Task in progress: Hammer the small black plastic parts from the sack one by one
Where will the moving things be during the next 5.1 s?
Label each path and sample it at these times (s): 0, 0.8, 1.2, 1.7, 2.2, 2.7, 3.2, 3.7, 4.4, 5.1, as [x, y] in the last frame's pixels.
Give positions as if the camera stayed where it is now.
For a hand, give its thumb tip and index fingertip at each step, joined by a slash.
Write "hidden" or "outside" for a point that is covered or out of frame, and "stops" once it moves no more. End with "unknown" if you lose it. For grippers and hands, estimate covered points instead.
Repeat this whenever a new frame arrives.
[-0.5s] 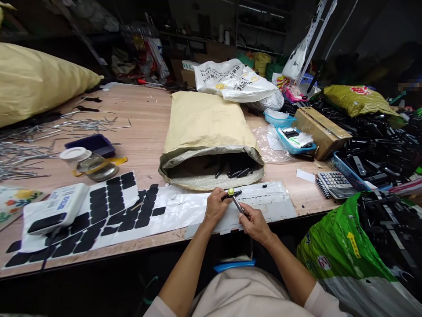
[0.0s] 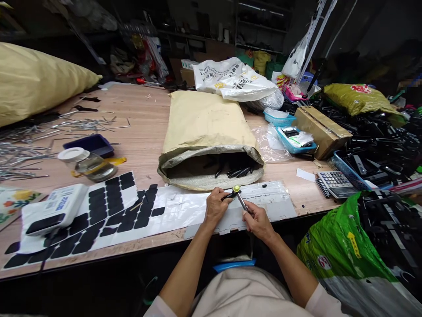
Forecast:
small hammer with yellow-green tip: [243, 203] [255, 193] [254, 191] [255, 191] [256, 190] [242, 207] [245, 207] [263, 190] stops
small black plastic part: [231, 195] [239, 204] hidden hidden hidden hidden hidden hidden hidden hidden
small black plastic part: hidden hidden hidden [218, 169] [232, 200] [231, 201] [231, 201] [231, 202] hidden hidden
left hand: [230, 197]/[232, 194] [235, 209]/[237, 205] [234, 251]/[237, 241] [223, 170]/[220, 171] [234, 202]/[233, 198] [235, 202]/[233, 201] [234, 203]/[234, 199] [233, 203]/[233, 201] [235, 250]/[237, 240] [244, 173]/[242, 170]
right hand: [243, 212]/[239, 201] [254, 199]/[251, 191] [253, 199]/[250, 191] [254, 198]/[251, 190] [254, 198]/[251, 190] [244, 217]/[238, 208] [247, 217]/[242, 208] [262, 195]/[260, 187] stops

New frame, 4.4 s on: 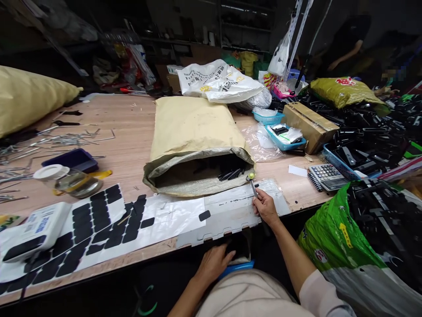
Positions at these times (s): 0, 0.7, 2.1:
small hammer with yellow-green tip: [255, 189] [256, 188] [235, 204]
small black plastic part: hidden [235, 173] [222, 202]
left hand: [232, 253]/[233, 243] [235, 175]/[233, 172] [224, 203]/[223, 202]
right hand: [253, 197]/[251, 188] [254, 195]/[252, 187] [236, 213]/[232, 205]

